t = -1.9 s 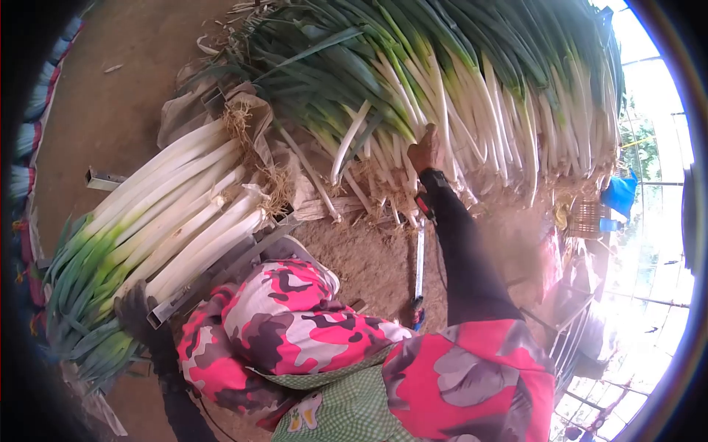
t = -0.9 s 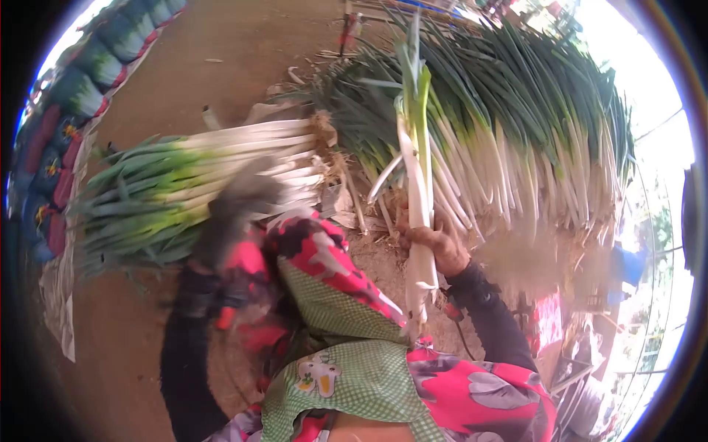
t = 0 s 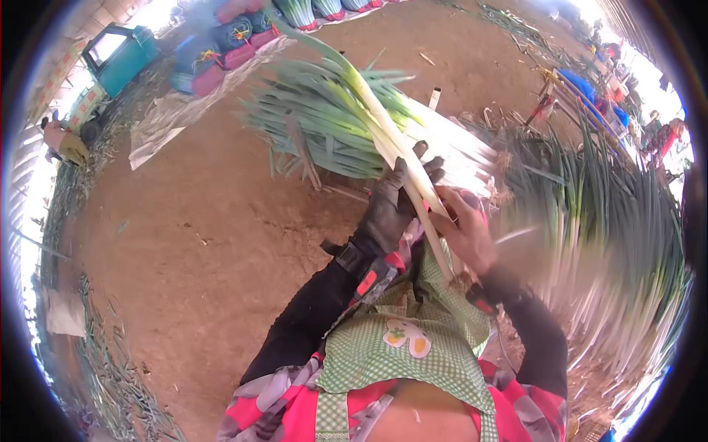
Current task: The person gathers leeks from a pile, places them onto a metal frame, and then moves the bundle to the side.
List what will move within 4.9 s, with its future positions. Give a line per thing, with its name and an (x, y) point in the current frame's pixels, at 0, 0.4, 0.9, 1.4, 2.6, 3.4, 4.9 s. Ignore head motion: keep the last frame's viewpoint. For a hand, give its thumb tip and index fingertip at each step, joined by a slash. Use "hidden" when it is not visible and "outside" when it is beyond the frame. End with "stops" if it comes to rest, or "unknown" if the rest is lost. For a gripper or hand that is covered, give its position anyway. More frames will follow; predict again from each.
small bunch of leeks: (378, 122) (409, 166) (418, 150) (400, 80) (429, 143) hidden hidden
left hand: (405, 162)/(417, 147) (412, 170)/(426, 159) (426, 166)/(443, 162) (340, 37)/(355, 30) (401, 134)/(401, 125) (405, 127)/(402, 120) (402, 218)/(404, 212)
right hand: (435, 220)/(439, 191) (467, 249)/(465, 229) (460, 257)/(472, 219) (497, 162)/(488, 133) (470, 184)/(474, 171) (461, 214)/(469, 204) (467, 153)/(460, 131)

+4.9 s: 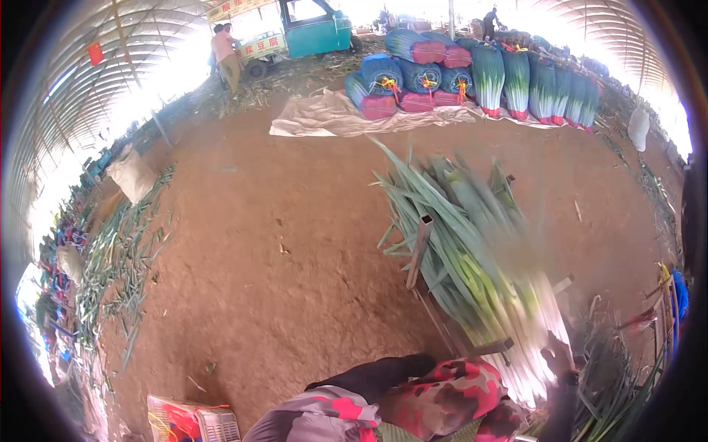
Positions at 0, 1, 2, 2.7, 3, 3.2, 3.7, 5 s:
single leek: hidden hidden hidden (540, 418) (545, 403) (571, 396) (618, 341) (524, 295)
left hand: (449, 369)/(455, 364) (532, 299)/(539, 284) (522, 302)/(532, 293) (518, 318)/(543, 304) (518, 321)/(543, 305) (517, 320)/(543, 304) (515, 318)/(539, 301) (526, 273)/(536, 268)
right hand: (546, 355)/(556, 328) (547, 371)/(558, 359) (538, 372)/(553, 361) outside outside (526, 438)/(525, 433) (588, 385)/(597, 371) outside

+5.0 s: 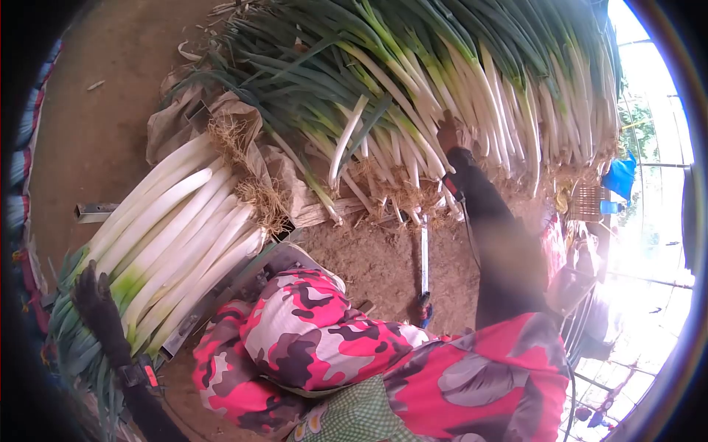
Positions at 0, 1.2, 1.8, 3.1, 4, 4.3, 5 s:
small bunch of leeks: (412, 86) (394, 102) (293, 39) (110, 222) (124, 209) (126, 207) (120, 211)
left hand: (99, 277)/(89, 262) (100, 279)/(88, 266) (100, 281)/(90, 274) (82, 254)/(67, 248) (91, 251)/(78, 247) (90, 248)/(76, 242) (91, 249)/(74, 237)
right hand: (442, 126)/(446, 111) (422, 179)/(428, 168) (274, 101)/(251, 92) (169, 195)/(138, 175) (203, 125)/(195, 123) (220, 113)/(211, 102) (198, 137)/(202, 133)

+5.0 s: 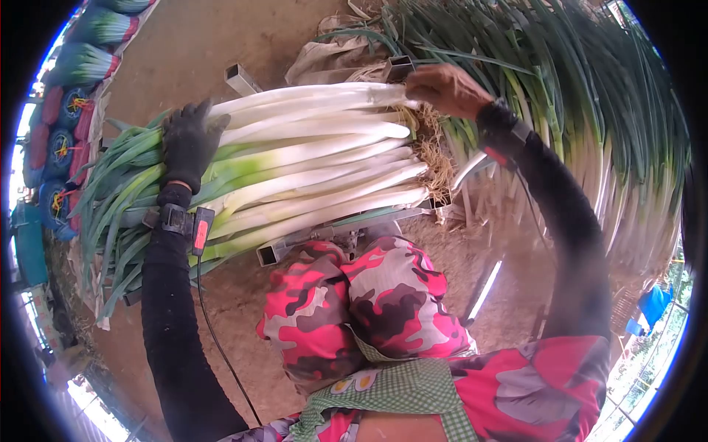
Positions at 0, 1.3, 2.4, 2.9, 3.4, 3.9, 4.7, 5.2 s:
small bunch of leeks: (254, 108) (235, 111) (250, 108) (251, 110) (251, 110) (251, 110) hidden hidden
single leek: hidden hidden hidden (561, 141) (558, 112) (167, 22) (223, 108) (207, 113)
left hand: (222, 120)/(208, 100) (213, 111)/(203, 107) (225, 129)/(209, 107) (201, 133)/(207, 117) (206, 139)/(216, 126) (223, 132)/(206, 111) (209, 102)/(204, 84) (194, 112)/(192, 103)
right hand: (412, 91)/(414, 89) (345, 105)/(342, 97) (317, 138)/(315, 99) (559, 186)/(572, 172) (550, 168)/(539, 153) (315, 49)/(279, 5) (348, 96)/(328, 81) (373, 93)/(357, 78)

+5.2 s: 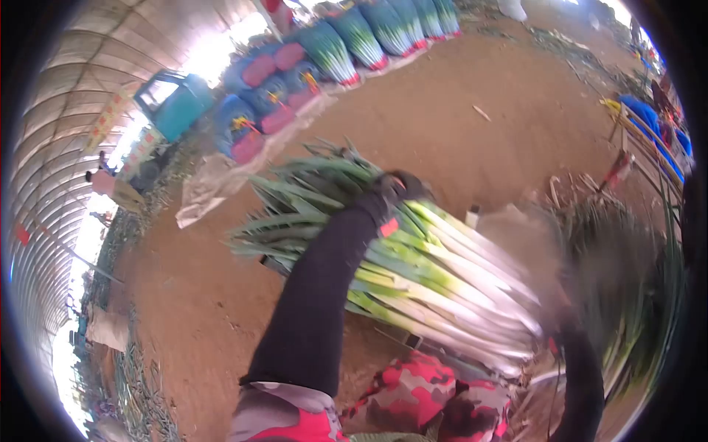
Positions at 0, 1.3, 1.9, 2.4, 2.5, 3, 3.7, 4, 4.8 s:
single leek: (434, 212) (414, 205) (424, 210) (412, 206) (413, 208) (416, 207) (481, 239) (482, 242) hidden
left hand: (421, 199)/(421, 190) (341, 149)/(335, 142) (390, 181)/(386, 175) (362, 171)/(362, 162) (361, 171)/(361, 163) (334, 164)/(327, 164) (428, 287)/(431, 253) (431, 297)/(435, 263) (428, 293)/(428, 257)
right hand: (534, 283)/(532, 266) (536, 280)/(535, 263) (529, 275)/(528, 252) (531, 274)/(529, 268) (531, 273)/(527, 268) (525, 271)/(521, 260) (531, 289)/(531, 276) (553, 377)/(562, 365) (581, 415)/(587, 413)

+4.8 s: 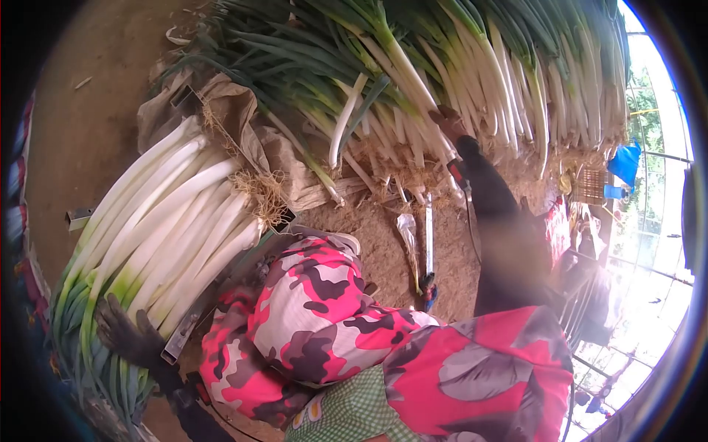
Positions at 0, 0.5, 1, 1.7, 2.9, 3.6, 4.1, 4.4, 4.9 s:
single leek: (396, 53) (364, 67) (278, 105) (136, 393) hidden hidden hidden hidden hidden
single leek: hidden hidden hidden hidden hidden (394, 87) (394, 99) stops
left hand: (139, 308)/(106, 295) (137, 308)/(105, 297) (139, 313)/(106, 304) (127, 374)/(108, 361) (102, 411)/(91, 408) (152, 336)/(135, 325) (149, 339)/(133, 327) (160, 335)/(134, 330) (159, 331)/(132, 325)
right hand: (430, 114)/(434, 106) (395, 149)/(386, 146) (387, 248)/(354, 203) (202, 258)/(178, 263) (257, 243)/(221, 231) (411, 146)/(430, 116) (416, 159)/(426, 140) (411, 139)/(422, 122) (418, 143)/(428, 117)

